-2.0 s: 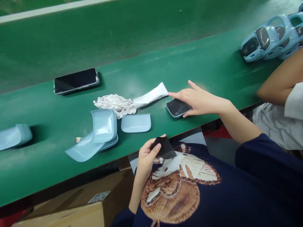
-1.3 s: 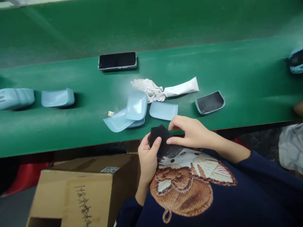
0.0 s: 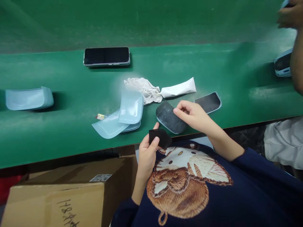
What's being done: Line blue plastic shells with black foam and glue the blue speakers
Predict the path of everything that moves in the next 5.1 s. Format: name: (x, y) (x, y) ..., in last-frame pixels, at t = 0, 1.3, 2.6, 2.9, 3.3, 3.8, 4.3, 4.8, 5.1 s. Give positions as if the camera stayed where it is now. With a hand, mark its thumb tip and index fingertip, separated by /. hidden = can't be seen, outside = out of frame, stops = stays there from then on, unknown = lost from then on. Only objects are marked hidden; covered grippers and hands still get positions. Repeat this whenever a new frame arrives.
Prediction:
blue plastic shell: (169, 118) (169, 118) (169, 118) (169, 118) (172, 116) (171, 116) (174, 118) (170, 118) (190, 116)
black foam sheet: (170, 117) (170, 117) (170, 117) (170, 117) (170, 117) (170, 116) (174, 118) (170, 117) (191, 116)
right hand: (173, 110)/(179, 115) (167, 131)/(162, 120) (166, 134)/(160, 117) (166, 133)/(160, 116) (168, 132)/(159, 121) (172, 133)/(164, 121) (191, 127)/(193, 110) (172, 129)/(170, 109) (193, 125)/(197, 104)

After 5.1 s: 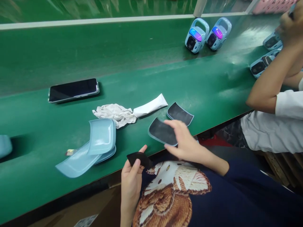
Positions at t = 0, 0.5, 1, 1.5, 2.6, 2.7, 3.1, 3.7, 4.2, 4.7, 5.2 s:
blue plastic shell: (163, 132) (179, 115) stops
blue plastic shell: (102, 136) (102, 136) (102, 136) (102, 136) (142, 134) (156, 135) (161, 135) stops
black foam sheet: (163, 132) (179, 114) stops
black foam sheet: (140, 160) (148, 156) (143, 160) (145, 159) (132, 165) (132, 162) (134, 171) (160, 137) (164, 135) (165, 136) (163, 134)
black foam sheet: (140, 160) (148, 156) (138, 164) (140, 161) (122, 174) (122, 172) (124, 161) (128, 155) (145, 163) (166, 164) (169, 170)
left hand: (140, 157)/(140, 154) (145, 156)/(147, 149) (123, 167)/(144, 152) (137, 163)/(138, 153) (115, 174)/(121, 169) (117, 172)/(122, 166) (131, 165)/(128, 160) (125, 164)/(130, 161) (138, 163)/(140, 154) (156, 165)/(156, 148) (160, 171)/(166, 166)
right hand: (169, 140)/(165, 120) (171, 136)/(170, 117) (152, 154)/(153, 154) (154, 152)/(155, 153) (139, 145)/(138, 139) (148, 142)/(148, 136) (140, 169)/(141, 160) (166, 132)/(160, 119) (167, 132)/(162, 122) (167, 133)/(163, 129) (161, 150)/(158, 136)

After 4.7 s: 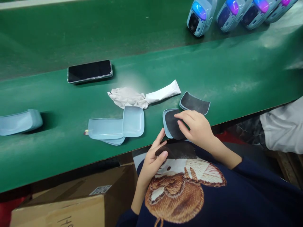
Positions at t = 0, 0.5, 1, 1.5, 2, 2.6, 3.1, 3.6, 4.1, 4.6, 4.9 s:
blue plastic shell: (174, 124) (173, 123) (172, 123) (172, 124) (172, 125) (172, 125) (176, 125) (178, 131) (176, 143) (172, 139) (167, 134)
black foam sheet: (176, 124) (173, 122) (173, 122) (172, 124) (173, 125) (173, 124) (177, 124) (179, 130) (176, 142) (172, 139) (167, 133)
black foam sheet: (175, 151) (178, 157) (181, 160) (171, 149) (174, 148) (174, 148) (172, 149) (182, 161) (186, 176) (181, 171) (179, 162)
left hand: (166, 150)/(166, 135) (169, 157)/(175, 152) (172, 161)/(178, 162) (161, 149)/(166, 150) (166, 148)/(171, 150) (166, 149)/(171, 150) (163, 149)/(168, 144) (174, 154)/(177, 156) (179, 167)/(186, 165) (177, 160)/(180, 153) (169, 149)/(175, 150)
right hand: (178, 121)/(174, 117) (171, 138)/(168, 124) (167, 141)/(166, 124) (172, 136)/(165, 127) (176, 135)/(165, 129) (176, 137)/(169, 127) (178, 135)/(182, 111) (185, 144)/(186, 111) (180, 159)/(169, 131) (179, 157)/(167, 131) (175, 145)/(165, 127)

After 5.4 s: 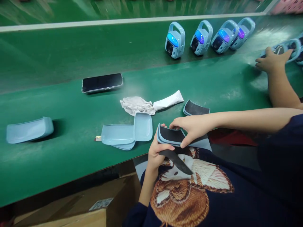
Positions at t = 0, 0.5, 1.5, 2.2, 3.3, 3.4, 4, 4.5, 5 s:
blue plastic shell: (171, 136) (179, 128) (198, 109) stops
blue plastic shell: (169, 141) (168, 136) (171, 130) (174, 125) (174, 125) (174, 125) (176, 126) (181, 127) (185, 127)
black foam sheet: (172, 134) (179, 127) (198, 109) stops
black foam sheet: (176, 161) (172, 160) hidden (173, 146) (174, 128) (174, 126) (173, 128) (179, 129) (181, 129)
left hand: (171, 147)/(174, 149) (167, 150)/(167, 153) unknown
right hand: (182, 148)/(170, 131) (189, 137)/(175, 110) (177, 143)/(169, 122) (176, 147)/(171, 134) (178, 123)/(173, 111) (178, 122)/(174, 110) (175, 125)/(171, 109) (175, 141)/(171, 129) (187, 137)/(180, 131)

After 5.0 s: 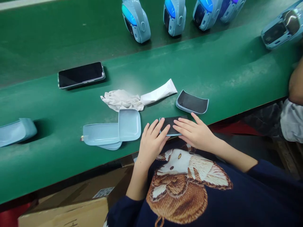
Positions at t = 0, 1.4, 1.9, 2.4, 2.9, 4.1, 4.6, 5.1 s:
blue shell with black foam lining: (192, 105) (192, 105) (192, 105) (192, 105) (192, 105) (18, 207) outside outside
blue plastic shell: (192, 103) (192, 103) (192, 103) (192, 103) (192, 103) (16, 205) outside outside
blue plastic shell: (192, 102) (192, 102) (192, 102) (192, 102) (192, 102) (14, 203) outside outside
blue plastic shell: (173, 126) (173, 126) (174, 125) (173, 125) (195, 97) (10, 203) outside outside
black foam sheet: (173, 125) (173, 125) (173, 125) (172, 125) (194, 96) (17, 196) outside hidden
left hand: (166, 135)/(169, 126) (167, 134)/(169, 127) (168, 134)/(168, 129) (167, 134)/(168, 129) (164, 139)/(153, 126) (10, 210)/(25, 187) unknown
right hand: (179, 135)/(172, 128) (180, 136)/(175, 129) (180, 134)/(175, 129) (173, 139)/(171, 115) (192, 110)/(193, 85) (122, 176)/(71, 178) unknown

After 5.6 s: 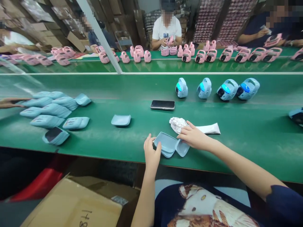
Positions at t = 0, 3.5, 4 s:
pile of blue plastic shells: (170, 145) hidden (116, 117)

